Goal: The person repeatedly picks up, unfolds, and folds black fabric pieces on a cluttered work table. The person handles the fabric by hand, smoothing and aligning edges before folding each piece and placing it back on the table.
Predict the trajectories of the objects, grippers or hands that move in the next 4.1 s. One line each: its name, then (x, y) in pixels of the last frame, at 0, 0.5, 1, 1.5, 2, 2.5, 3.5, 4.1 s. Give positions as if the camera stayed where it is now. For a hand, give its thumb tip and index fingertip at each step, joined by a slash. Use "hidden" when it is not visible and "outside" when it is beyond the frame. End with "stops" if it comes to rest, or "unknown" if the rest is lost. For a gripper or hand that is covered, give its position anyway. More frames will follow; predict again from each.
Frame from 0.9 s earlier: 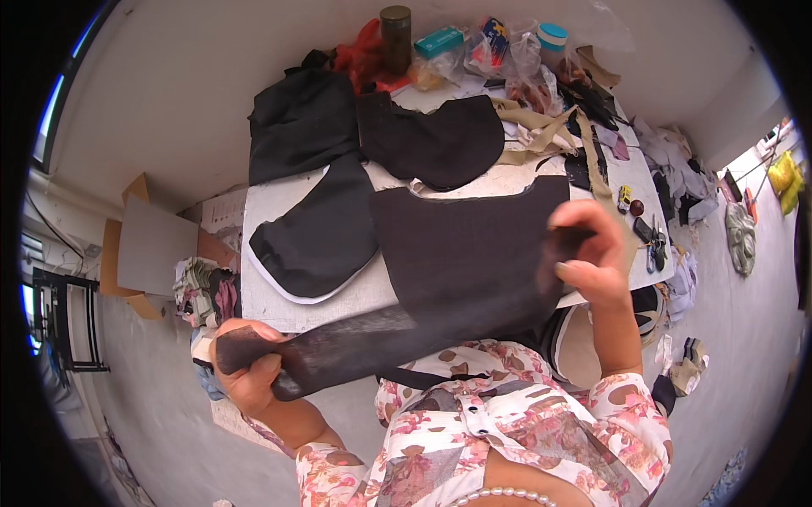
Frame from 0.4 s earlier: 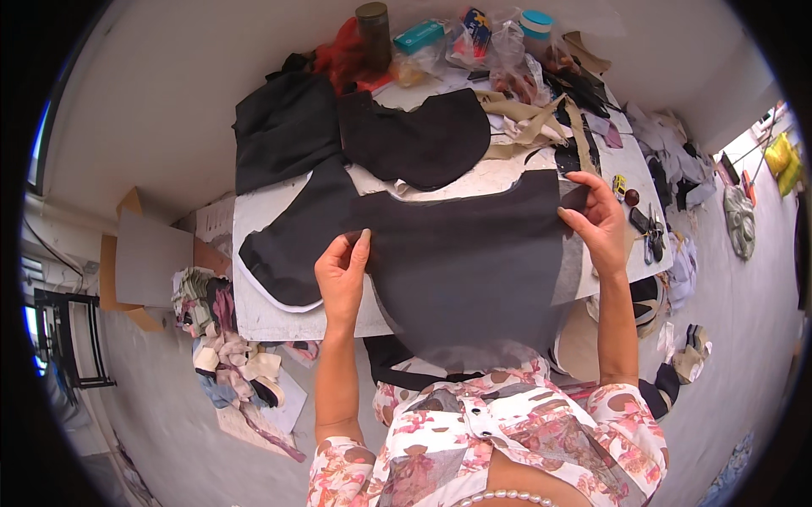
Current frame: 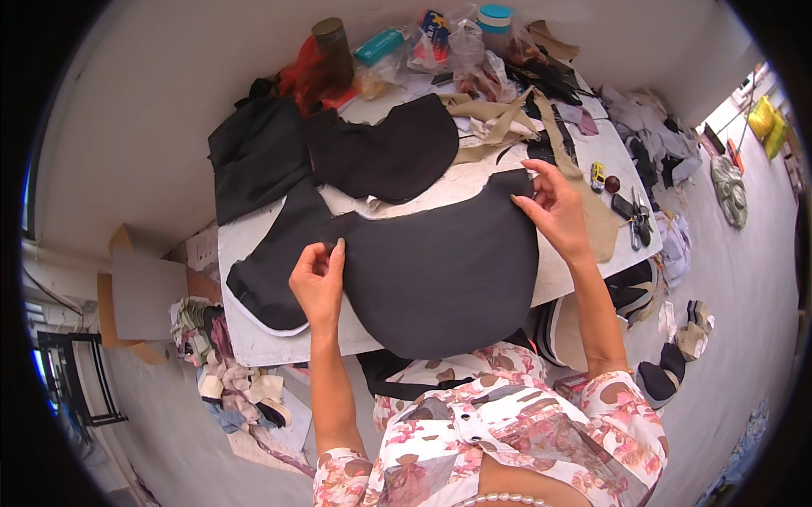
black curved fabric piece: (387, 156) (387, 156) (387, 156) (404, 162) (393, 166) (378, 149) (421, 282) (437, 278)
left hand: (339, 242)/(333, 254) (362, 253)/(334, 225) (408, 282)/(388, 230) (313, 208)/(313, 202) (350, 141)/(344, 140) (307, 117)/(301, 112) (239, 256)/(244, 233) (331, 228)/(327, 240)
right hand: (516, 201)/(524, 166) (500, 220)/(516, 159) (452, 218)/(443, 177) (354, 152)/(359, 146) (347, 134)/(348, 134) (417, 107)/(412, 95) (593, 165)/(561, 163) (520, 194)/(541, 204)

